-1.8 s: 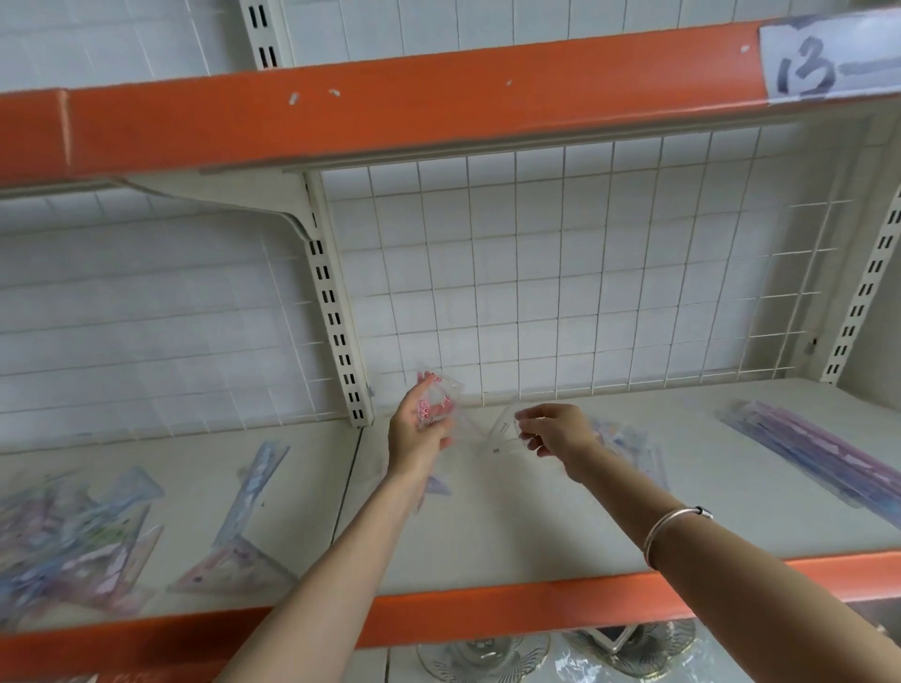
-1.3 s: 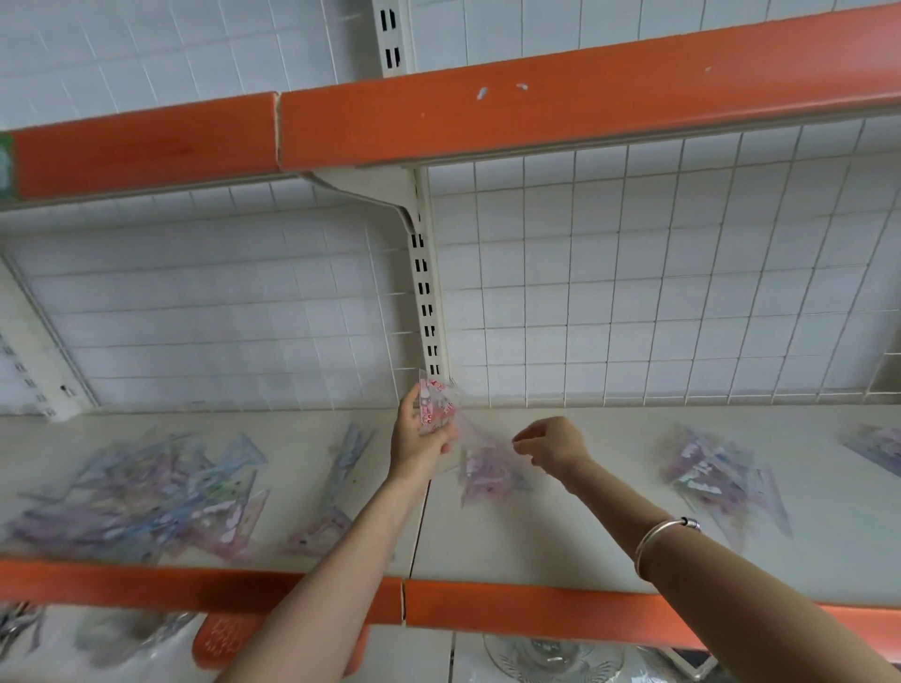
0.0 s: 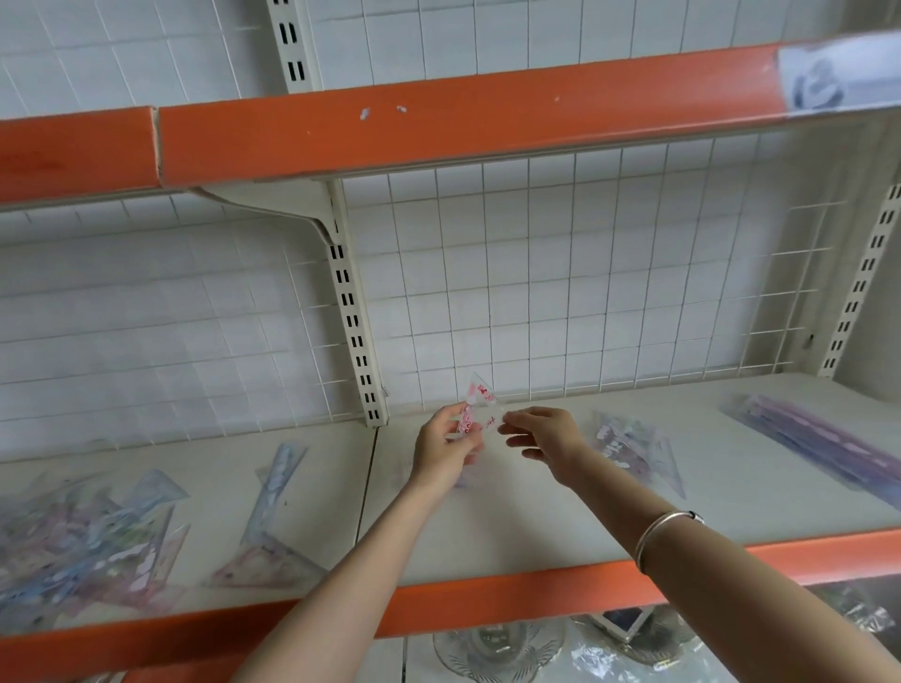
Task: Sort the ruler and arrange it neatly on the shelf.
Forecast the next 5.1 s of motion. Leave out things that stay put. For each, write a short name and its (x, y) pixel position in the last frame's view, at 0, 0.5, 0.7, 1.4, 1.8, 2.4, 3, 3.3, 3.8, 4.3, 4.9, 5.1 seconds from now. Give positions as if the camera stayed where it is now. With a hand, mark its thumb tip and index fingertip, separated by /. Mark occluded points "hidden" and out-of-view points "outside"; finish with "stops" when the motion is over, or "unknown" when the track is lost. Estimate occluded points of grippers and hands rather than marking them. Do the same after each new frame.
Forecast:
red-patterned triangle ruler: (476, 408) (610, 432) (621, 445) hidden hidden hidden hidden hidden hidden hidden hidden hidden
left hand: (478, 428)/(472, 407) (533, 439)/(540, 424) (545, 441)/(546, 428) (500, 441)/(496, 434) (340, 463)/(341, 454) (175, 500)/(181, 479) (139, 551)/(111, 516) (150, 566)/(156, 518) (164, 564)/(165, 525) (165, 553)/(161, 516) (148, 582)/(167, 512) (151, 579)/(159, 537)
right hand: (506, 417)/(505, 423) (637, 415)/(631, 418) (657, 431)/(651, 436) (570, 432)/(560, 426) (420, 447)/(409, 443) (241, 492)/(256, 478) (160, 513)/(180, 495) (188, 508)/(208, 492) (214, 507)/(228, 495) (195, 502)/(209, 495) (190, 520)/(202, 511) (191, 518)/(203, 511)

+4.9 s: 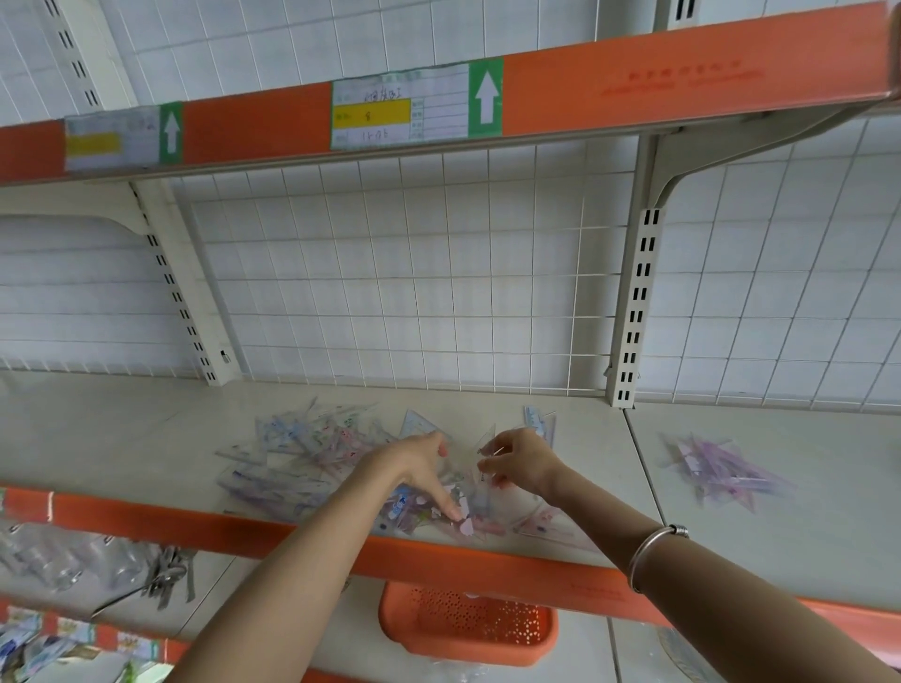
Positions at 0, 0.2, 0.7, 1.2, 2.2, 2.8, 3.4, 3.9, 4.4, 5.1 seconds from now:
clear triangle ruler with faint print: (480, 466) (482, 468) (492, 457) (507, 409) (551, 414) (708, 430) hidden hidden hidden hidden
green-patterned triangle ruler: hidden hidden (464, 482) (475, 433) (504, 421) (608, 421) (686, 412) (699, 414) (696, 433) (707, 471)
pale blue triangle ruler: hidden hidden hidden (490, 444) (514, 432) (617, 432) (688, 426) (707, 420) (727, 424) (752, 400)
left hand: (459, 516)/(446, 454) (461, 514)/(444, 476) (468, 501)/(451, 472) (488, 453)/(468, 410) (514, 432)/(517, 427) (586, 423)/(619, 422) (679, 428)/(692, 383) (691, 404)/(700, 377) (677, 403)/(694, 385) (688, 444)/(674, 403)
right hand: (483, 467)/(486, 460) (486, 466)/(488, 460) (495, 466)/(493, 461) (515, 430)/(511, 431) (571, 412)/(563, 413) (733, 430)/(725, 425) (735, 441)/(732, 447) (750, 434)/(763, 429) (773, 422)/(777, 420) (809, 408)/(818, 403)

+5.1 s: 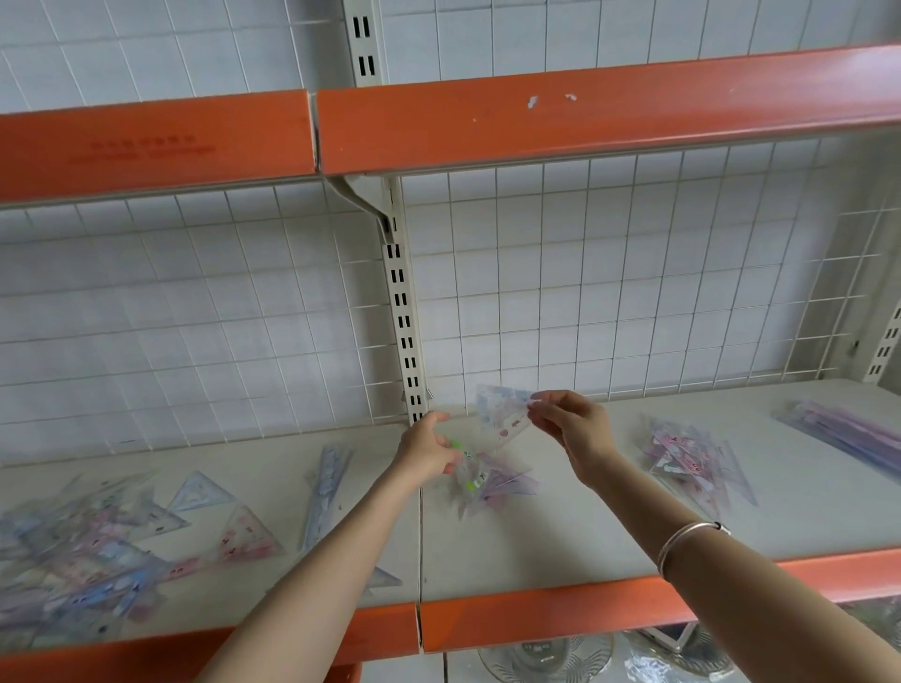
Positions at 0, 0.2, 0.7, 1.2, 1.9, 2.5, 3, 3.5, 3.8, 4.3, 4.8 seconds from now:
pale blue triangle ruler: (503, 408) (492, 468) stops
light blue straight ruler: (321, 499) (321, 499) (321, 499) (321, 499) (297, 489) (289, 492) (283, 469) (271, 467) (308, 462) (332, 478) (339, 491)
large clear triangle ruler: (381, 577) (381, 577) (381, 577) (381, 577) (381, 577) (351, 563) (354, 547) (350, 486) (362, 459) (379, 470) (387, 487)
left hand: (455, 459)/(448, 420) (442, 453)/(441, 420) (418, 464)/(438, 446) (327, 503)/(317, 484) (298, 541)/(287, 509) (292, 542)/(296, 512) (281, 544)/(293, 515) (254, 520)/(258, 468) (274, 518)/(291, 493) (279, 596)/(294, 535) (278, 587)/(294, 536)
right hand: (533, 411)/(535, 406) (530, 454)/(517, 447) (487, 474)/(475, 480) (388, 489)/(383, 491) (305, 595)/(325, 547) (315, 590)/(329, 535) (324, 586)/(324, 566) (318, 510)/(309, 504) (315, 477)/(319, 466) (338, 484)/(369, 445) (345, 494)/(365, 463)

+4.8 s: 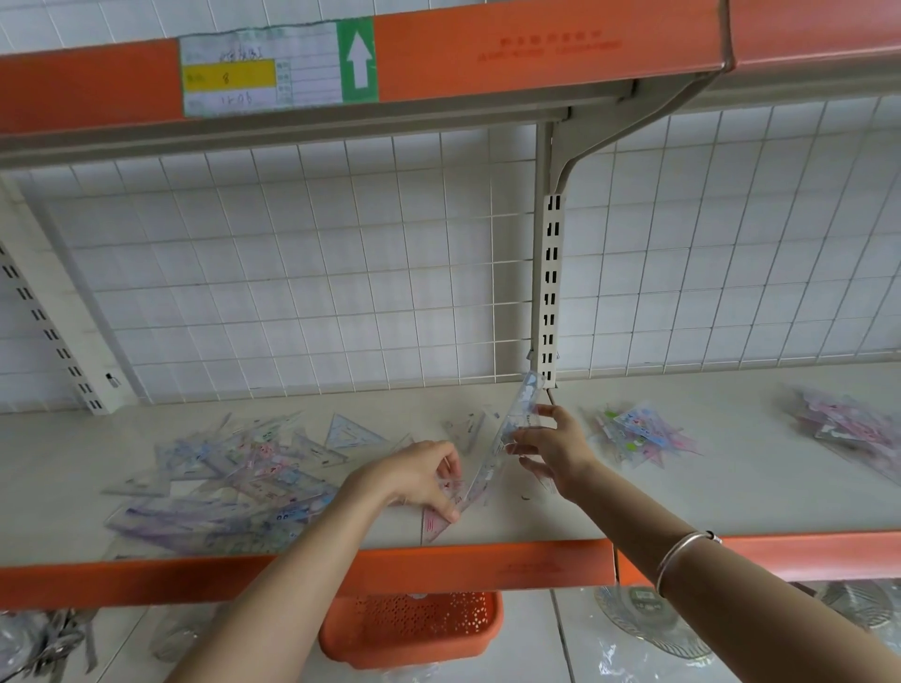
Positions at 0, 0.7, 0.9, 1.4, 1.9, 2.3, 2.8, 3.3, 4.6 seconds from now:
light blue straight ruler: (507, 435) (493, 443) (496, 446) (538, 416) (591, 407) (577, 413) (570, 408) (601, 406) (872, 387)
large clear triangle ruler: (515, 442) (508, 451) (511, 450) (549, 421) (599, 415) (585, 419) (575, 421) (606, 421) (822, 406)
pink-patterned triangle ruler: (443, 514) (442, 476) (463, 446) (498, 417) (543, 403) (535, 402) (531, 404) (556, 412) (764, 407)
pink straight ruler: hidden (420, 484) (436, 467) (496, 427) (534, 439) (569, 427) (550, 425) (574, 400) outside
left hand: (455, 520)/(459, 476) (459, 478)/(458, 441) (473, 444)/(469, 428) (520, 400)/(514, 389) (529, 390)/(550, 358) (535, 387)/(530, 372) (509, 435)/(534, 380) (535, 400)/(529, 380) (778, 397)/(779, 357)
right hand: (511, 438)/(524, 412) (504, 446)/(506, 423) (506, 448)/(509, 427) (545, 419)/(547, 394) (593, 413)/(593, 390) (579, 415)/(576, 403) (570, 408)/(568, 396) (602, 407)/(608, 388) (878, 393)/(884, 357)

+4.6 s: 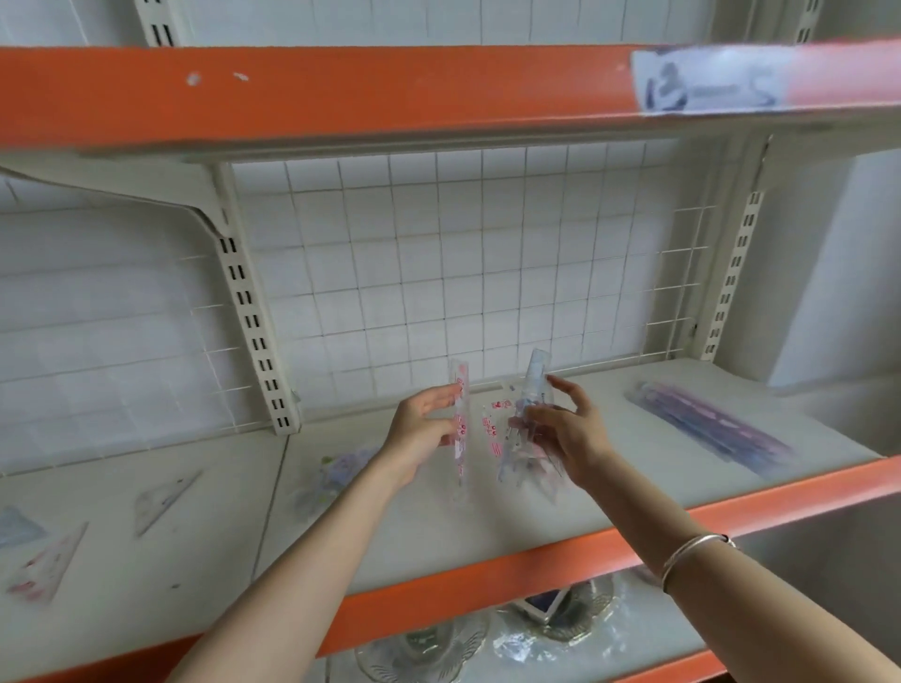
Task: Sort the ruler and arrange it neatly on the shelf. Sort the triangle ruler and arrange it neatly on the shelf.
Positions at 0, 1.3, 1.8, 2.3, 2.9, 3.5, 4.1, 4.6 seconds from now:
light blue straight ruler: (525, 411) (791, 383) (733, 381) (683, 389) (514, 400) (394, 425) (386, 435) (435, 416)
large clear triangle ruler: (522, 425) (783, 391) (739, 390) (679, 383) (518, 383) (396, 406) (394, 410) (486, 394)
pink-patterned triangle ruler: (497, 427) (752, 394) (715, 400) (641, 397) (463, 415) (332, 445) (358, 479) hidden
pink straight ruler: (460, 427) (715, 415) hidden hidden hidden hidden hidden hidden
left hand: (453, 429)/(461, 388) (706, 415)/(684, 388) (688, 378)/(710, 392) (631, 402)/(637, 397) (459, 412)/(431, 394) (326, 447)/(307, 430) (370, 431)/(373, 433) (439, 441)/(428, 417)
right hand: (524, 417)/(539, 381) (785, 400)/(803, 371) (739, 390)/(737, 360) (687, 388)/(690, 357) (518, 398)/(524, 385) (397, 419)/(405, 405) (392, 428)/(400, 415) (497, 397)/(494, 392)

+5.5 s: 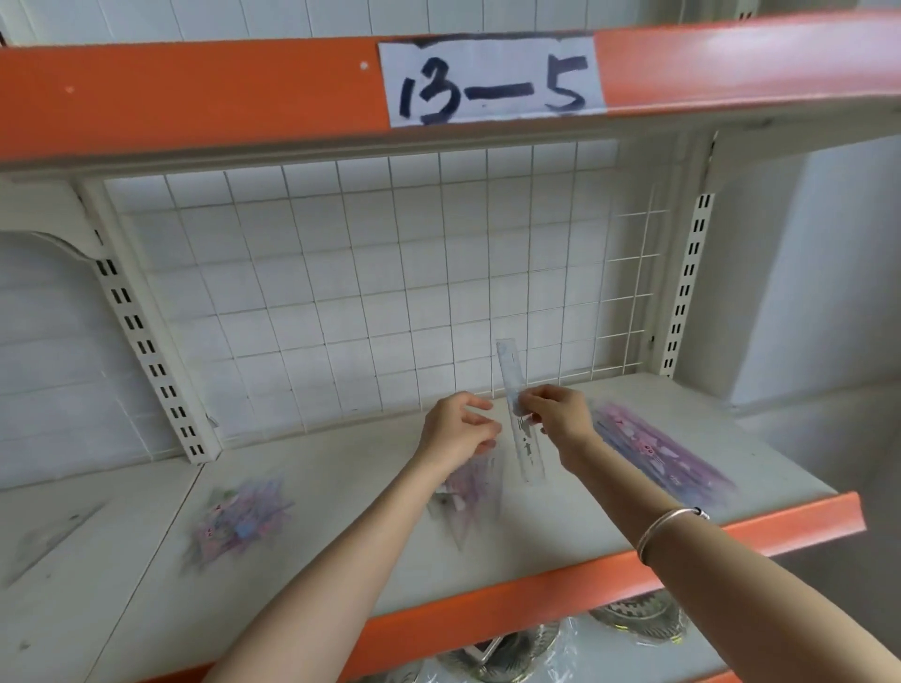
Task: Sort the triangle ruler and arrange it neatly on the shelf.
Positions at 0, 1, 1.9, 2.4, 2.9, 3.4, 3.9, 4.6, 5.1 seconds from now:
left hand: (497, 429)/(491, 412) (525, 416)/(519, 397) (81, 561)/(73, 542) outside outside outside outside outside outside
right hand: (525, 405)/(520, 408) (589, 413)/(582, 396) (269, 485)/(237, 471) (23, 583)/outside outside outside outside outside outside

